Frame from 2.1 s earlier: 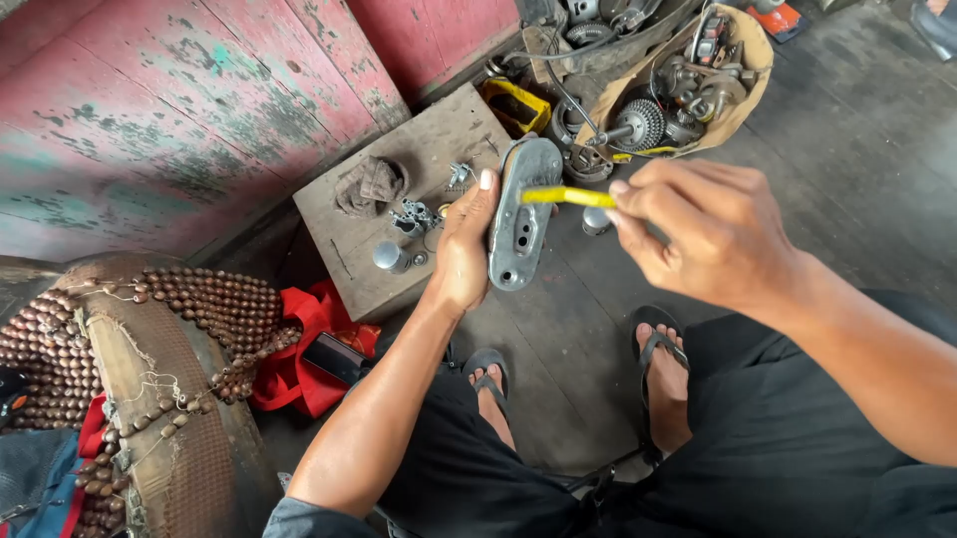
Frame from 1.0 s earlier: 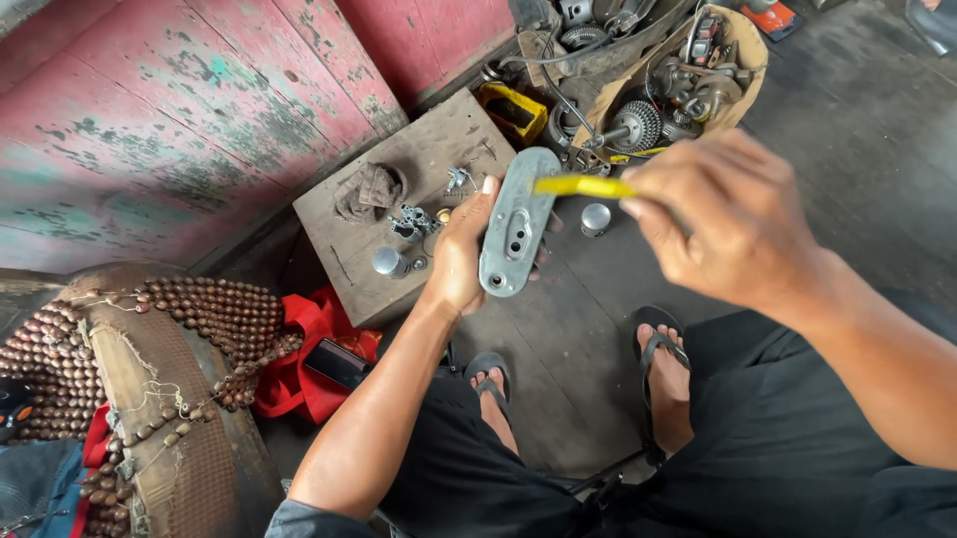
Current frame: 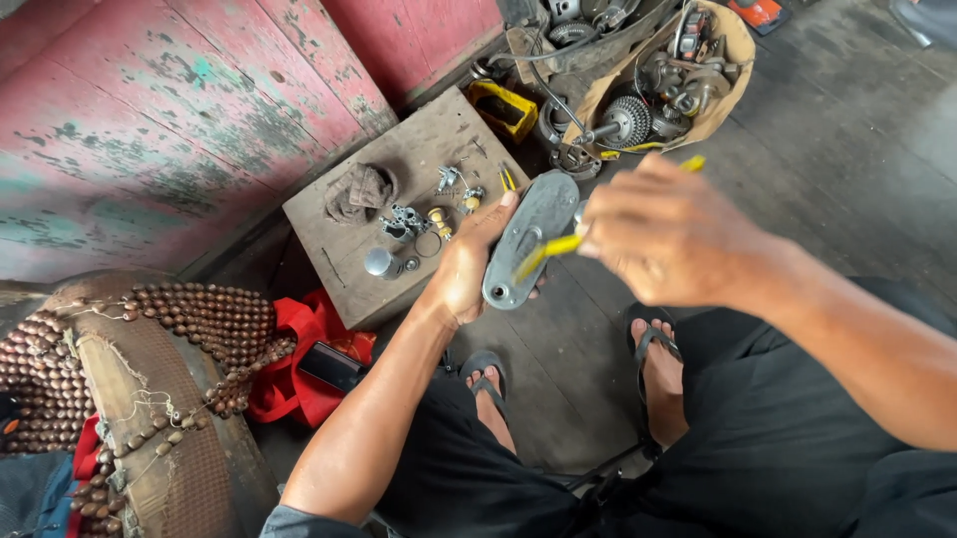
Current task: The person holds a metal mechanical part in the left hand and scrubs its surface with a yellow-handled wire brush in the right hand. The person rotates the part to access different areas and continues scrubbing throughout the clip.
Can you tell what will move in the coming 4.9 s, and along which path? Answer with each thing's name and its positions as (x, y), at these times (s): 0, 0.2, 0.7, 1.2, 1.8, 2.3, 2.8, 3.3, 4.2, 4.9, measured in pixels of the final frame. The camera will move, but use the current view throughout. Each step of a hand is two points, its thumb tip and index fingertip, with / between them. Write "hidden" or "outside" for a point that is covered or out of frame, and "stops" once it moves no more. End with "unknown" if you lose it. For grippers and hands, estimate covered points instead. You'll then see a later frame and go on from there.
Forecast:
oval gray metal air filter: (529, 239) (527, 236) (522, 234) (524, 224) (523, 222) (520, 201) (524, 215) (518, 215) (513, 216) (520, 223)
yellow-handled brush: (576, 242) (573, 249) (631, 142) (556, 244) (558, 247) (640, 134) (611, 173) (562, 236) (560, 248) (571, 229)
left hand: (513, 193)/(552, 193) (509, 191)/(546, 192) (503, 188)/(556, 216) (504, 179)/(530, 168) (504, 178)/(534, 181) (536, 214)/(503, 141) (503, 181)/(525, 136) (485, 172)/(509, 128) (482, 176)/(497, 132) (492, 180)/(509, 137)
right hand: (584, 237)/(592, 256) (579, 242)/(591, 265) (649, 154)/(661, 133) (567, 248)/(579, 255) (576, 235)/(590, 251) (640, 149)/(650, 127) (615, 175)/(615, 162) (578, 242)/(588, 254) (571, 247)/(587, 256) (583, 232)/(602, 246)

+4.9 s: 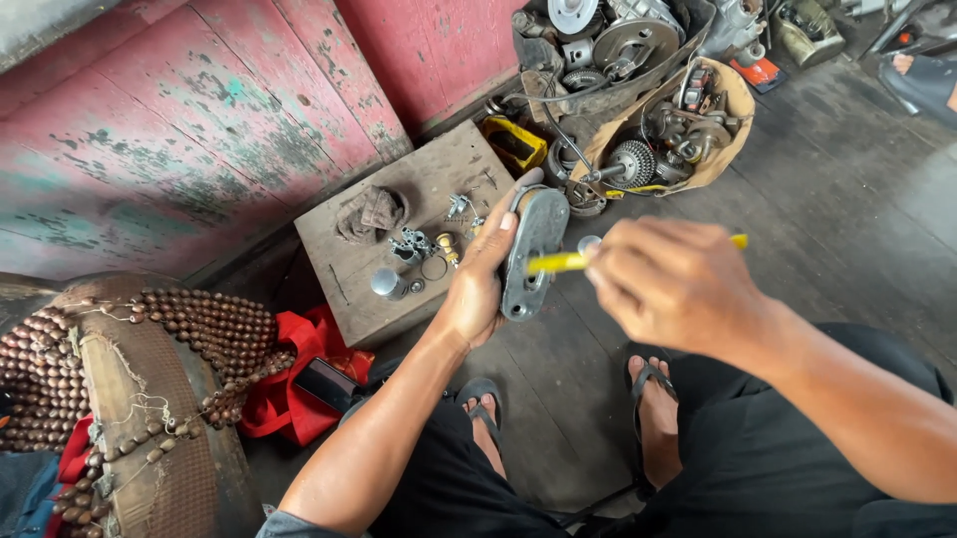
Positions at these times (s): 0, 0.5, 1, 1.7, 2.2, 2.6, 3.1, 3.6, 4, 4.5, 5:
oval gray metal air filter: (534, 251) (541, 253) (543, 256) (546, 259) (540, 258) (541, 261) (545, 266) (545, 269) (545, 270) (547, 274) (550, 232)
yellow-handled brush: (583, 260) (592, 256) (584, 272) (584, 265) (591, 243) (572, 281) (573, 275) (597, 235) (585, 250) (581, 261) (645, 189)
left hand: (511, 209)/(528, 171) (521, 214)/(537, 174) (528, 223)/(549, 175) (530, 220)/(551, 178) (523, 220)/(547, 181) (520, 223)/(552, 192) (524, 228)/(559, 200) (528, 229)/(561, 197) (527, 231)/(556, 197) (526, 237)/(559, 209) (539, 241)/(538, 188)
right hand: (595, 264)/(611, 279) (594, 258)/(620, 266) (583, 275)/(611, 286) (585, 261)/(609, 275) (591, 237)/(621, 257) (577, 280)/(599, 293) (566, 272)/(595, 289) (598, 232)/(625, 255) (581, 248)/(605, 263) (578, 261)/(605, 280) (640, 196)/(645, 181)

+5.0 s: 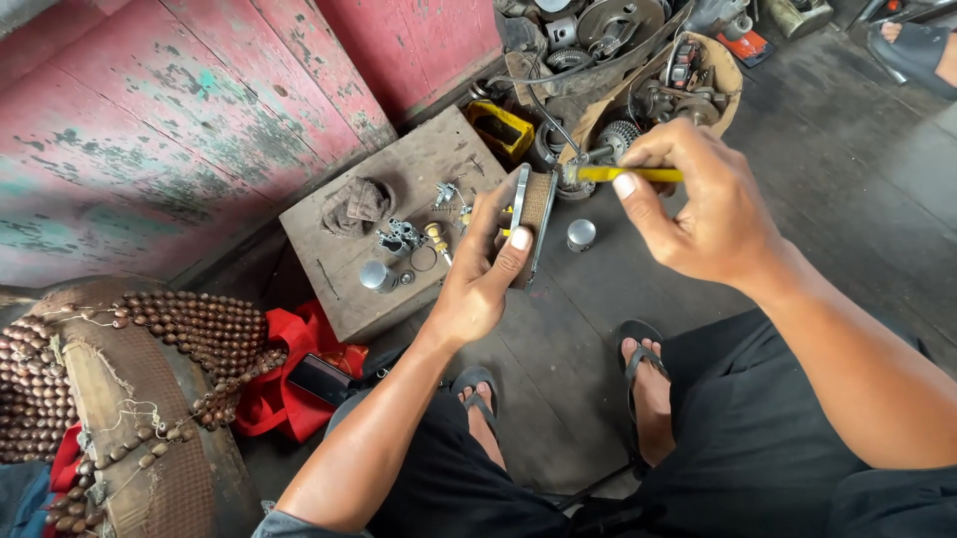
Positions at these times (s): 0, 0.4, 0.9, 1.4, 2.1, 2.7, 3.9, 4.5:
oval gray metal air filter: (532, 221) (530, 234) (525, 244) (525, 249) (518, 252) (516, 257) (512, 264) (506, 266)
yellow-handled brush: (628, 173) (597, 200) (553, 239) (569, 214) (544, 246) (546, 243) (547, 238) (550, 235)
left hand: (521, 232)/(519, 176) (509, 219)/(543, 193) (493, 209)/(546, 208) (487, 213)/(545, 216) (470, 208)/(541, 207) (469, 215)/(536, 207) (462, 220)/(528, 218) (456, 229)/(518, 213)
right hand: (623, 180)/(628, 165) (591, 210)/(591, 196) (558, 246)/(568, 243) (574, 221)/(594, 226) (551, 249)/(565, 253) (553, 251)/(567, 254) (558, 244)/(576, 266) (565, 241)/(576, 256)

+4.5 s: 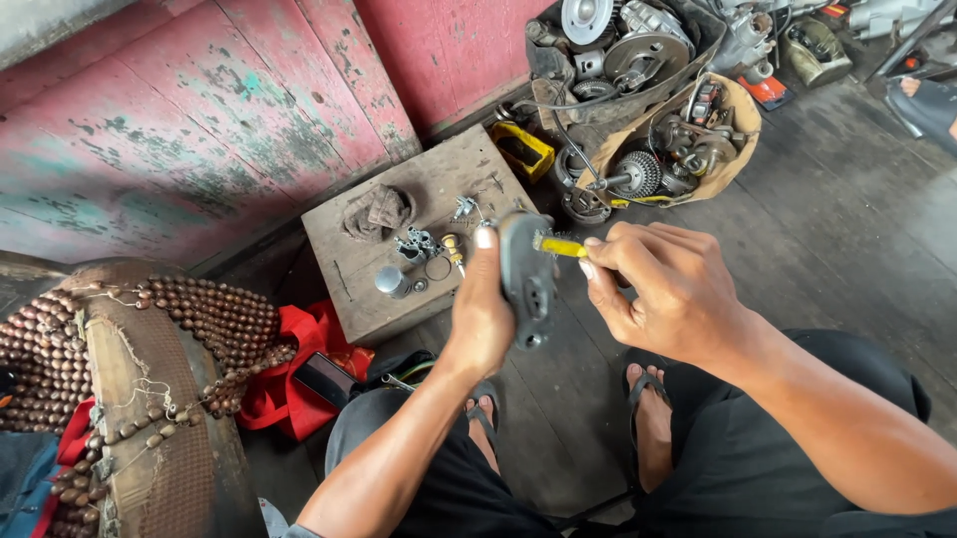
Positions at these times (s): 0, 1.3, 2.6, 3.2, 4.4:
left hand: (484, 238)/(543, 228) (508, 232)/(575, 253) (492, 242)/(544, 236) (488, 243)/(547, 242) (493, 244)/(541, 232)
right hand: (590, 256)/(599, 272) (588, 266)/(600, 296) (581, 264)/(586, 283) (582, 264)/(586, 280) (578, 261)/(584, 275)

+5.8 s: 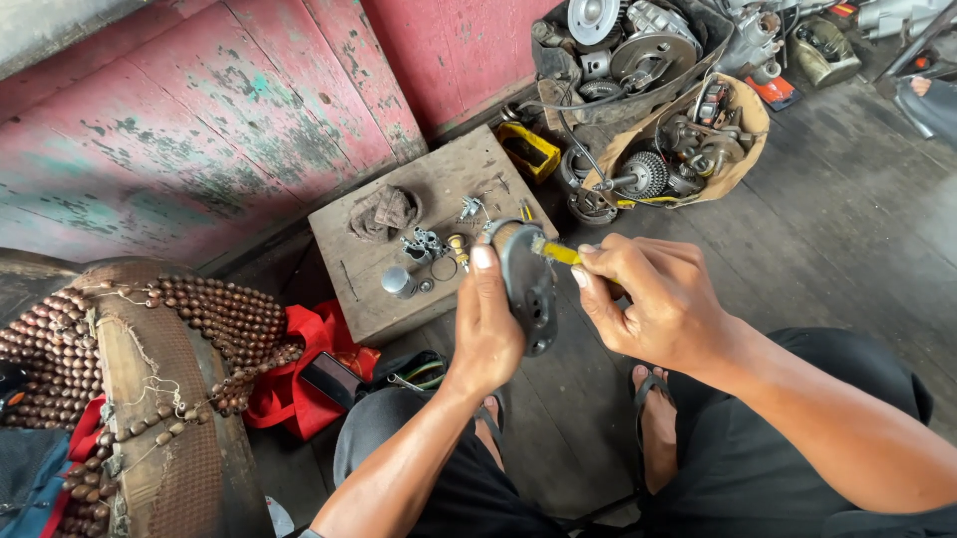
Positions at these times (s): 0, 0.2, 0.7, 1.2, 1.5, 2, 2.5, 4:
oval gray metal air filter: (525, 285) (518, 281) (527, 285) (530, 287) (537, 290) (524, 283) (519, 282) (545, 294)
yellow-handled brush: (573, 257) (569, 260) (569, 268) (564, 260) (564, 258) (556, 266) (560, 263) (588, 224)
left hand: (486, 252)/(546, 238) (479, 249)/(506, 214) (478, 251)/(523, 213) (483, 246)/(531, 212) (477, 245)/(529, 221) (488, 238)/(549, 230) (479, 244)/(543, 231) (499, 234)/(564, 285)
right hand: (588, 261)/(582, 267) (581, 267)/(580, 273) (574, 273)/(580, 285) (567, 268)/(577, 283) (568, 266)/(575, 281) (559, 273)/(570, 293) (561, 271)/(572, 291) (541, 276)/(584, 207)

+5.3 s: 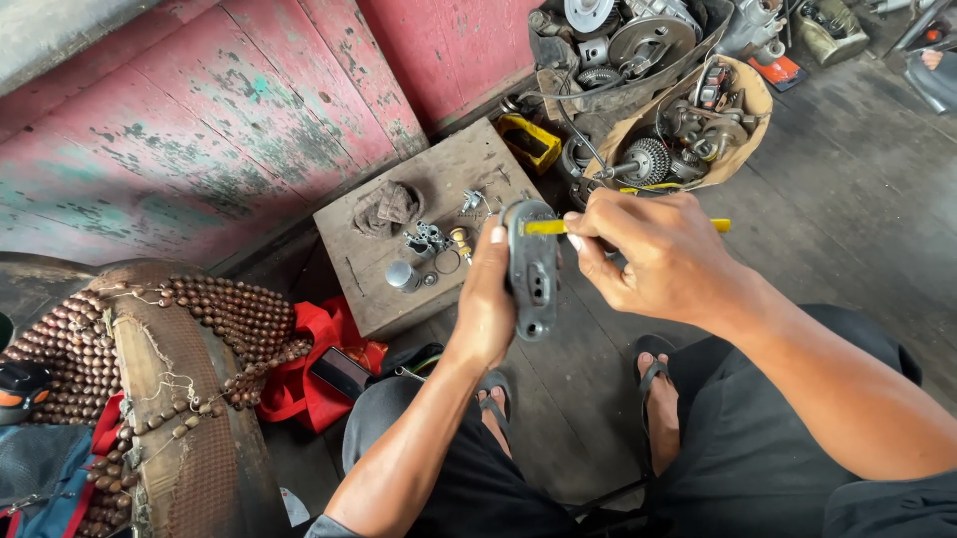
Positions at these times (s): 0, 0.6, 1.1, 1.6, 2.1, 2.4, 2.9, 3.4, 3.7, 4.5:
oval gray metal air filter: (534, 269) (538, 271) (521, 263) (533, 266) (535, 265) (519, 258) (527, 245) (531, 248) (532, 249) (535, 256)
yellow-handled brush: (564, 227) (563, 233) (570, 230) (562, 241) (552, 252) (637, 183) (569, 213) (557, 235) (563, 233) (564, 262)
left hand: (496, 230)/(535, 216) (489, 232)/(524, 223) (480, 231)/(520, 211) (496, 230)/(531, 210) (493, 232)/(520, 204) (485, 229)/(543, 219) (494, 221)/(549, 211) (498, 225)/(540, 226) (501, 223)/(546, 230) (512, 234)/(551, 231)
right hand: (580, 229)/(599, 249) (581, 235)/(595, 254) (587, 229)/(600, 247) (579, 239)/(589, 254) (566, 249)/(579, 267) (626, 184)/(636, 183) (582, 209)/(582, 214) (566, 227)/(578, 242) (574, 226)/(584, 243) (571, 255)/(579, 274)

